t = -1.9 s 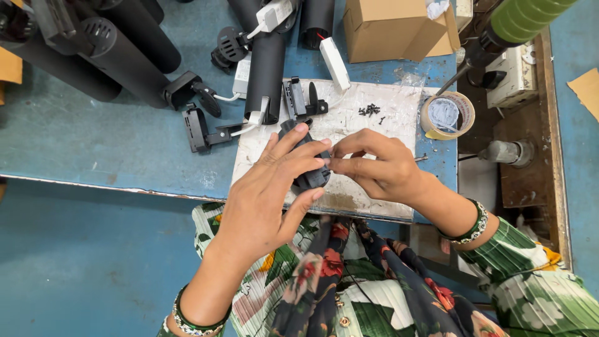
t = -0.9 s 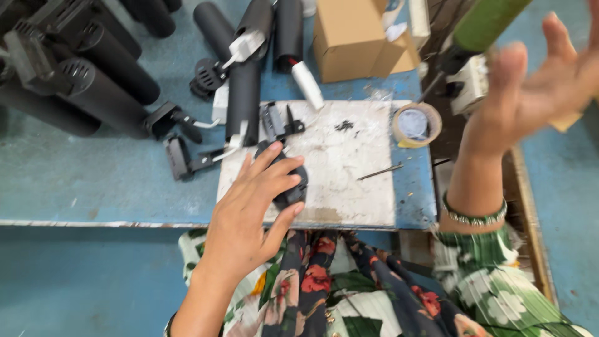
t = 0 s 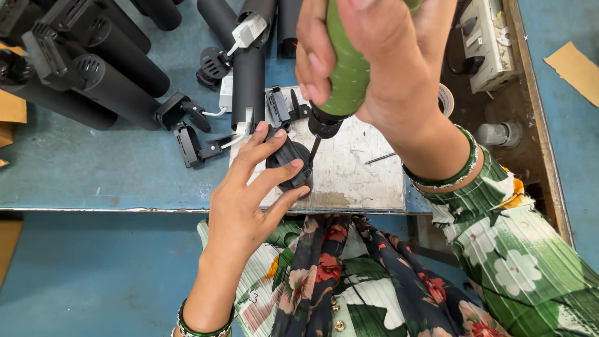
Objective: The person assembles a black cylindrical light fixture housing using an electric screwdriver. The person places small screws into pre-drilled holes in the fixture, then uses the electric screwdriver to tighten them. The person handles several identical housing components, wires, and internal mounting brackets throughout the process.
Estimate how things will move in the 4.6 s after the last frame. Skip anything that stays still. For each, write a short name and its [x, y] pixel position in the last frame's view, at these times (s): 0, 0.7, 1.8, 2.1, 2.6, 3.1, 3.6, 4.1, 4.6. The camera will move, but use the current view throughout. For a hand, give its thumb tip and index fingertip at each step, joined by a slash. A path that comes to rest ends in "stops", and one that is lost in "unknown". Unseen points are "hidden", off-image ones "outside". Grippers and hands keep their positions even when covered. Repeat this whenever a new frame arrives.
green electric screwdriver: [348, 66] [349, 83] [325, 53] [330, 75] [443, 116] [290, 118] [281, 103] [254, 110] [257, 100]
black cylindrical light fixture with bracket: [288, 161] [289, 162] [289, 169] [294, 165] [273, 165] [275, 166] [277, 161] [279, 160] [290, 157]
left hand: [306, 192]/[297, 168] [304, 189]/[296, 165] [307, 189]/[296, 165] [304, 188]/[300, 158] [288, 149]/[254, 128] [277, 124]/[247, 111] [277, 116]/[250, 115] [275, 113]/[248, 110] [276, 113]/[250, 103]
right hand: outside/[341, 27] [360, 19]/[343, 61] [291, 118]/[280, 82] [320, 61]/[298, 55] [533, 77]/[444, 61] [342, 67]/[285, 52] [311, 61]/[307, 81] [290, 60]/[255, 57] [304, 65]/[241, 36]

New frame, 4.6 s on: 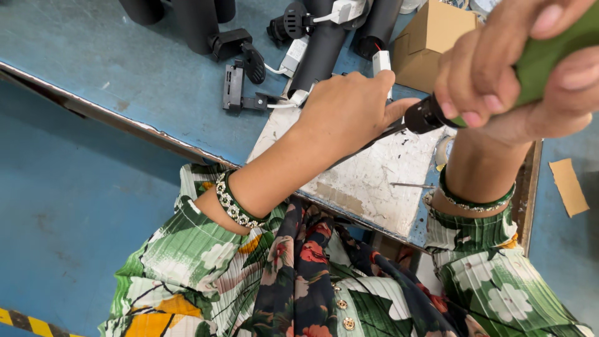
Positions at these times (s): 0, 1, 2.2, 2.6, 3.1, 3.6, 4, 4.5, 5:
green electric screwdriver: [524, 80] [582, 106] outside outside outside outside [566, 131] [564, 139] [561, 135]
black cylindrical light fixture with bracket: [354, 150] [353, 141] [356, 137] [351, 141] [332, 126] stops
small black screw: hidden hidden hidden hidden hidden hidden [399, 170] [387, 174] [384, 168]
left hand: [416, 104]/[380, 85] [309, 166]/[374, 118] [370, 140]/[365, 97] [364, 144]/[365, 102] [408, 199]/[408, 189] [397, 135]/[398, 136] [395, 174]/[395, 166] [381, 174]/[385, 166] [381, 172]/[376, 150]
right hand: [592, 73]/[541, 30] outside/[588, 67] [324, 156]/[337, 122] [314, 157]/[326, 128] [544, 170]/[565, 157] outside outside outside outside

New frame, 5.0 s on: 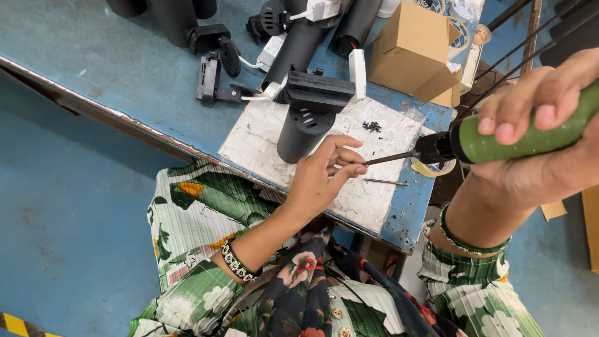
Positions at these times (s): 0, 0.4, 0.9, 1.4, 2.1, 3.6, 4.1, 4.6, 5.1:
green electric screwdriver: [524, 133] [519, 133] [518, 142] [522, 139] [469, 52] [396, 12] [530, 40] [517, 122] [537, 129]
black cylindrical light fixture with bracket: [309, 116] [309, 116] [309, 116] [309, 116] [323, 117] [326, 114] [322, 116] outside outside
small black screw: [363, 164] [363, 166] [362, 167] [356, 169] [312, 124] hidden hidden hidden hidden
left hand: [360, 168]/[357, 145] [357, 167]/[358, 142] [353, 169]/[358, 141] [339, 161]/[332, 116] [332, 151]/[319, 94] [340, 146]/[320, 92] [334, 144]/[311, 85] outside outside
right hand: [597, 138]/[561, 115] outside/[556, 122] outside/[550, 135] outside/[554, 132] [573, 24]/[519, 15] outside outside [545, 105]/[536, 102] [558, 116]/[552, 114]

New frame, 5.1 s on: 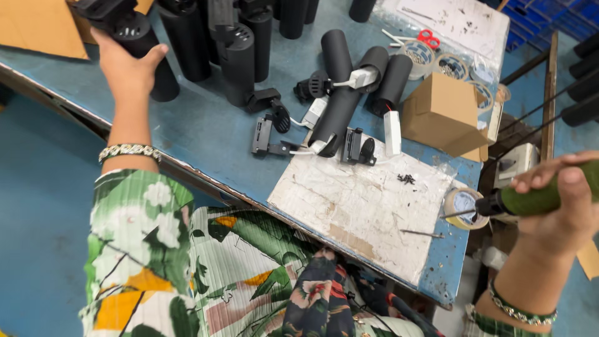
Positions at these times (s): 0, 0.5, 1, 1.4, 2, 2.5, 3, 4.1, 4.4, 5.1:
green electric screwdriver: [543, 195] outside outside stops
black cylindrical light fixture with bracket: [139, 45] [162, 51] stops
black cylindrical housing tube: [335, 120] [335, 120] [337, 126] [342, 172] [353, 194] [357, 196] [385, 213] [375, 208] [369, 209] [370, 196]
black mounting bracket with wired end cap: [266, 139] [266, 139] [263, 157] [310, 164] [312, 173] [302, 161] [414, 162] [427, 163] [418, 155] [407, 146]
left hand: [164, 53]/[105, 20] [329, 173]/[317, 131] [324, 163]/[323, 119] [343, 193]/[338, 127] [319, 203]/[300, 170] [314, 183]/[311, 146] [416, 187]/[460, 114] [409, 204]/[407, 159] [400, 202]/[395, 157] [394, 166]/[393, 147]
right hand: [566, 181]/[562, 177] [557, 177]/outside [352, 183]/[368, 137] [333, 192]/[352, 148] [346, 206]/[370, 175] [347, 209]/[369, 172] [409, 188]/[436, 136] [432, 181]/[435, 152] [422, 172]/[426, 152] [404, 168]/[420, 128]

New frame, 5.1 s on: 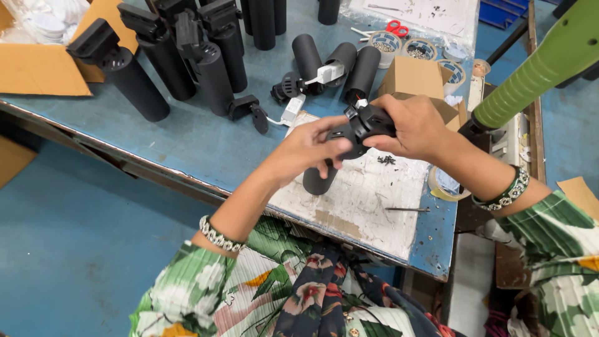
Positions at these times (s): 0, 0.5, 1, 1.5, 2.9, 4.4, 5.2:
black cylindrical housing tube: [322, 171] [321, 175] [313, 174] [315, 160] [320, 175] [321, 178] [324, 183]
black mounting bracket with wired end cap: [367, 126] [353, 129] [332, 125] [327, 110] [348, 117] [337, 133] [340, 147]
left hand: [346, 143]/[349, 128] [337, 138]/[328, 146] [327, 131]/[326, 129] [343, 164]/[306, 126] [320, 155]/[320, 148] [325, 155]/[319, 143] [354, 169]/[343, 113]
right hand: [364, 146]/[373, 107] [352, 149]/[361, 114] [331, 145]/[340, 110] [328, 137]/[327, 96] [346, 140]/[351, 105] [327, 146]/[343, 121] [341, 165]/[344, 131]

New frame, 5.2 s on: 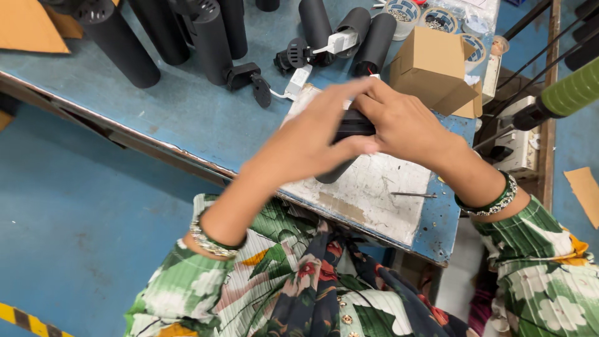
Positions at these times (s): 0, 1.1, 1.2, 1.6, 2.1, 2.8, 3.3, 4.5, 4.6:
black cylindrical housing tube: [335, 167] [357, 157] [357, 156] [361, 155] [354, 162] [374, 152] [368, 156] [345, 169] [345, 170]
black mounting bracket with wired end cap: [354, 124] [372, 134] [373, 134] [379, 137] [374, 136] [378, 135] stops
left hand: [370, 151]/[362, 86] [390, 135]/[372, 126] [391, 137]/[374, 127] [398, 138]/[375, 132] [390, 137]/[376, 128] [394, 134]/[377, 135] [394, 139]/[383, 130] [392, 139]/[383, 124] [391, 138]/[382, 123]
right hand: [352, 144]/[357, 106] [331, 177]/[348, 136] [330, 178]/[349, 134] [330, 174]/[349, 134] [335, 186]/[331, 150] [419, 174]/[420, 167] [413, 160]/[414, 156] [375, 164]/[375, 158] [377, 166]/[374, 163]

